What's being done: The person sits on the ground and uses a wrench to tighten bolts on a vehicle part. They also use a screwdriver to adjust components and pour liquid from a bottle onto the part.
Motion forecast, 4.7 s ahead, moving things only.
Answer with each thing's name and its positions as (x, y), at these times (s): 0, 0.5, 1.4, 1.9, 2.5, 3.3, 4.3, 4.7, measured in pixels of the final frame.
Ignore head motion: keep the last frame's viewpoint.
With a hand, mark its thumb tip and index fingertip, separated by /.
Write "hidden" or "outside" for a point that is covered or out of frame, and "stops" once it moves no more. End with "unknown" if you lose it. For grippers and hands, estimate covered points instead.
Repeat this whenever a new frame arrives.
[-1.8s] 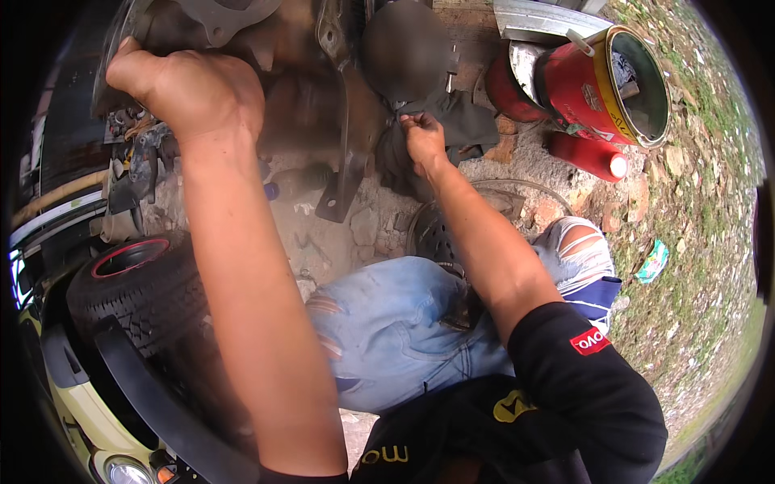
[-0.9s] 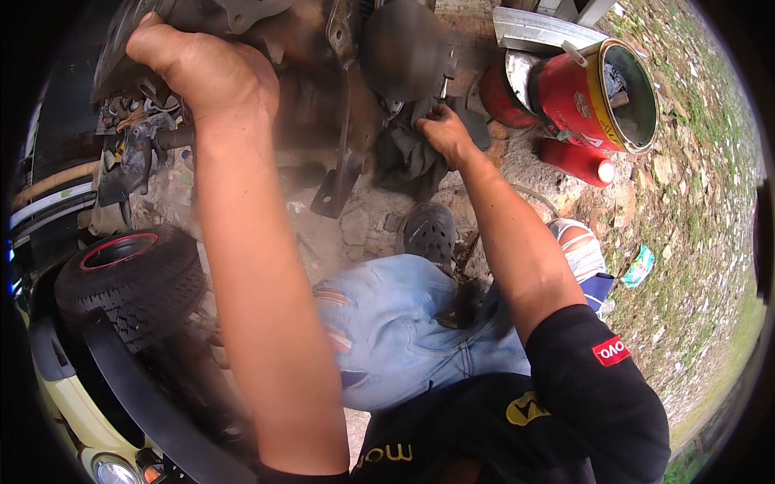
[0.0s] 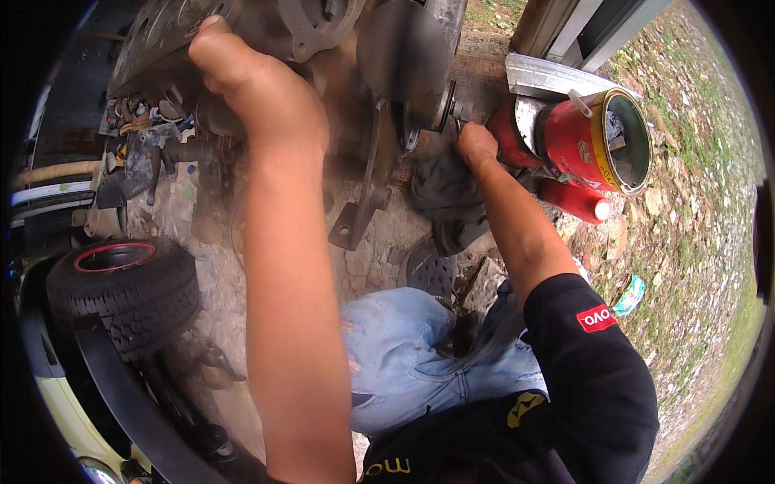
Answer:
thin metal-handled brush tool: (458, 122) (471, 88) (463, 164) (448, 163) (447, 165) (446, 169) (441, 178) (442, 182)
left hand: (206, 18)/outside (218, 18)/outside (201, 24)/outside (201, 20)/outside (173, 13)/outside outside outside (195, 14)/outside
right hand: (467, 136)/(467, 134) (466, 112)/(470, 103) (443, 163)/(447, 155) (433, 148)/(432, 137) (433, 152)/(430, 138) (434, 159)/(435, 152) (439, 172)/(429, 153) (433, 177)/(426, 162)

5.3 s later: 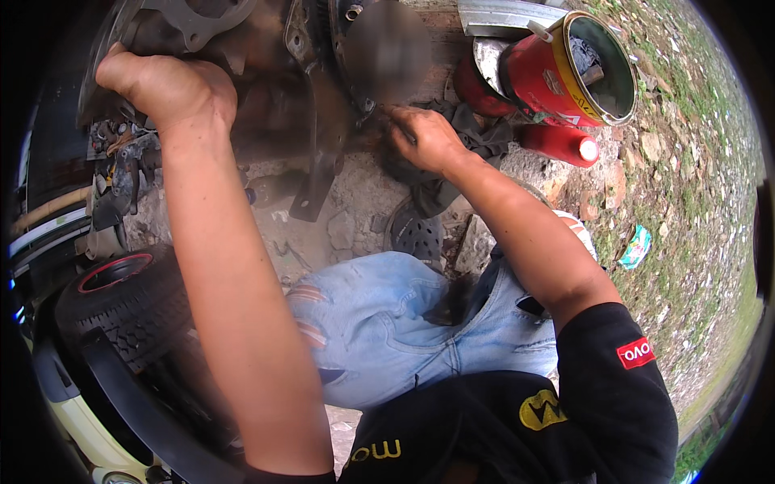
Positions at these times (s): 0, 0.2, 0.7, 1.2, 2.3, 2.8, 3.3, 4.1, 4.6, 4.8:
thin metal-handled brush tool: (398, 127) (398, 141) (397, 143) (392, 143) (401, 134) (394, 138) (394, 147) (391, 148) (404, 118) (405, 126)
right hand: (391, 132)/(382, 114) (394, 147)/(382, 132) (392, 148)/(378, 132) (387, 149)/(374, 134) (390, 140)/(380, 126) (389, 144)/(376, 130) (389, 150)/(378, 136) (388, 151)/(377, 139) (399, 120)/(385, 98) (401, 130)/(387, 114)

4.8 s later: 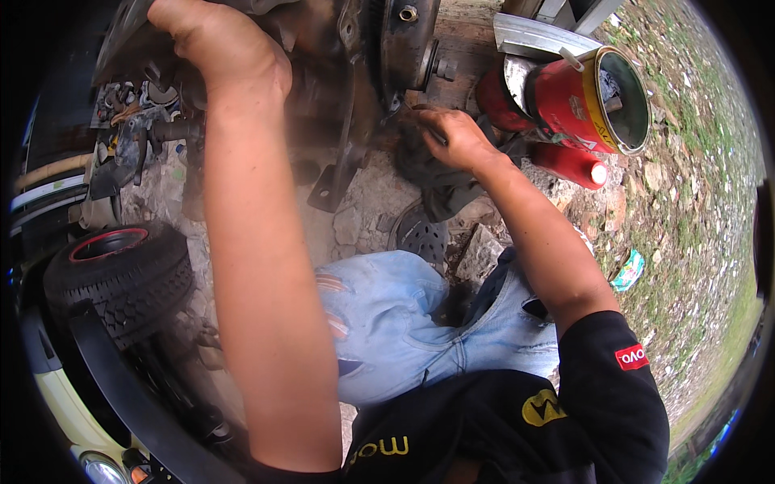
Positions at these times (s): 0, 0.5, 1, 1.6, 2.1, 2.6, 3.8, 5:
thin metal-handled brush tool: (429, 129) (433, 129) (433, 132) (431, 127) (423, 142) (428, 132) (432, 131) (455, 108)
dark gray rag: (441, 175) (441, 175) (441, 175) (441, 175) (441, 175) (441, 175) (441, 175) (433, 154)
right hand: (424, 133)/(413, 115) (427, 132)/(413, 115) (424, 133)/(411, 118) (426, 128)/(417, 112) (417, 146)/(406, 133) (416, 133)/(410, 123) (422, 133)/(415, 121) (441, 114)/(453, 114)

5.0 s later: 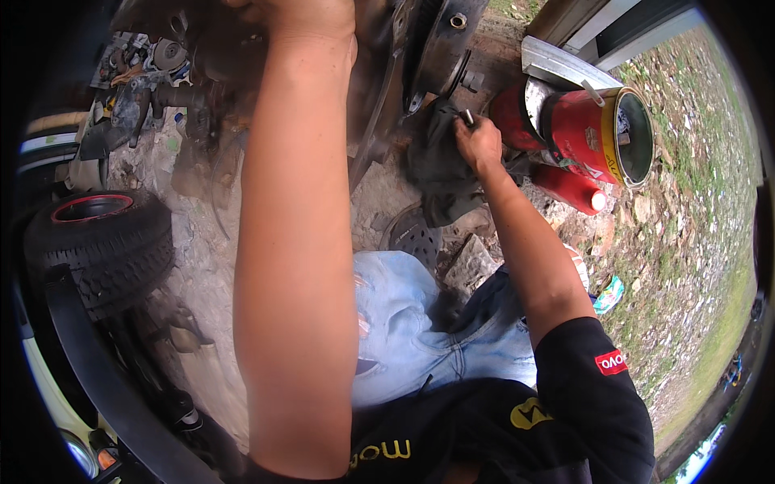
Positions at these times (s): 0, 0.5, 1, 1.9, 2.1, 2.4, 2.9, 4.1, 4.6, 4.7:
thin metal-handled brush tool: (469, 119) (436, 118) (418, 130) (452, 115) (452, 114) (449, 114) (439, 120) hidden hidden hidden
dark gray rag: (446, 160) (473, 155) (474, 154) (447, 165) (480, 158) (479, 158) (479, 157) hidden hidden hidden
right hand: (455, 123)/(465, 124) (423, 119)/(433, 101) (419, 138)/(421, 108) (434, 111)/(439, 98) (427, 99)/(425, 103) (430, 97)/(426, 103) (420, 110)/(420, 118) (434, 92)/(432, 102) (424, 88)/(421, 93) (422, 91)/(420, 95)

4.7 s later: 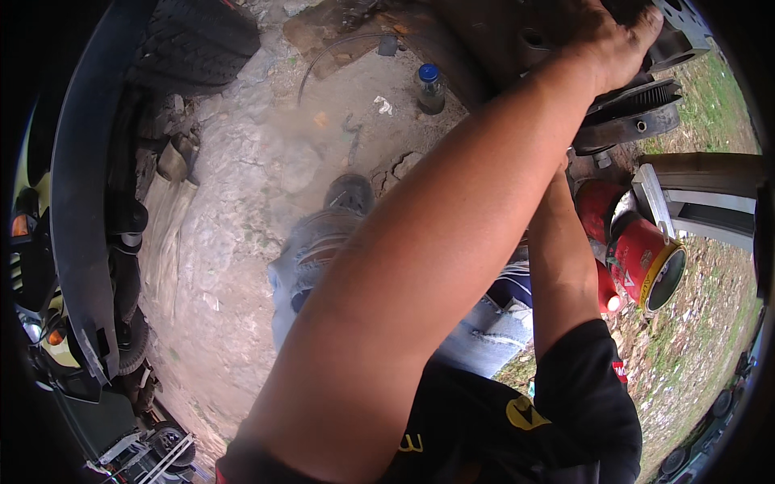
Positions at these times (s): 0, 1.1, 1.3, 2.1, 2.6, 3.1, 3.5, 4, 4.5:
thin metal-handled brush tool: hidden hidden hidden (540, 11) outside outside outside outside outside
dark gray rag: hidden (508, 198) (509, 199) (506, 165) stops
left hand: (670, 19)/outside outside outside outside outside outside (413, 39)/(405, 33) (438, 77)/(431, 69) (424, 73)/(415, 59)
right hand: (555, 132)/(547, 132) (566, 180)/(561, 183) (570, 181)/(567, 184) outside/(559, 30) outside outside outside outside outside

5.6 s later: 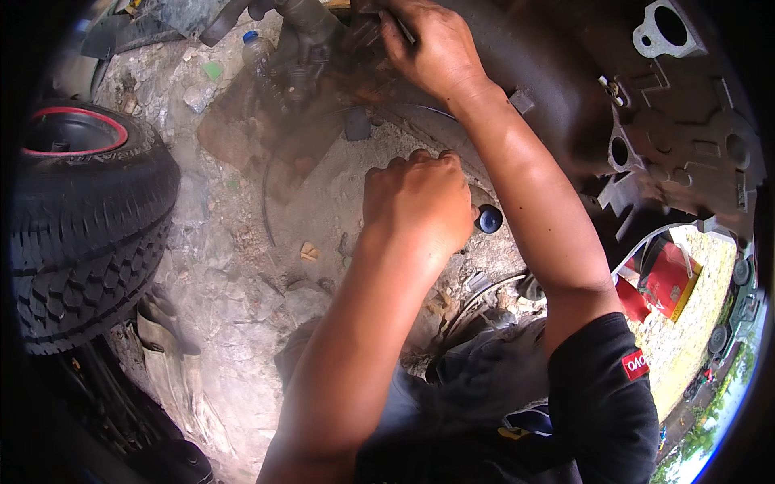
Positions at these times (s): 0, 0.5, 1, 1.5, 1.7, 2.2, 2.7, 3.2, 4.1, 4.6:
thin metal-handled brush tool: (401, 27) (402, 48) (388, 53) (500, 80) (544, 101) (630, 241) (625, 253) (621, 259) (657, 258) (599, 208)
left hand: (464, 211)/(434, 179) (464, 213)/(434, 178) (454, 217)/(422, 173) (437, 116)/(413, 90) (447, 56)/(431, 11) (529, 84)/(505, 32) (531, 94)/(512, 45) (576, 147)/(568, 90) (644, 256)/(628, 206) (614, 215)/(603, 215)
right hand: (380, 32)/(377, 12) (388, 46)/(390, 37) (378, 54)/(379, 43) (489, 80)/(495, 70) (532, 114)/(540, 104) (624, 242)/(639, 208) (618, 261)/(631, 235) (614, 259)/(625, 236) (658, 255)/(665, 231) (607, 278)/(618, 247)

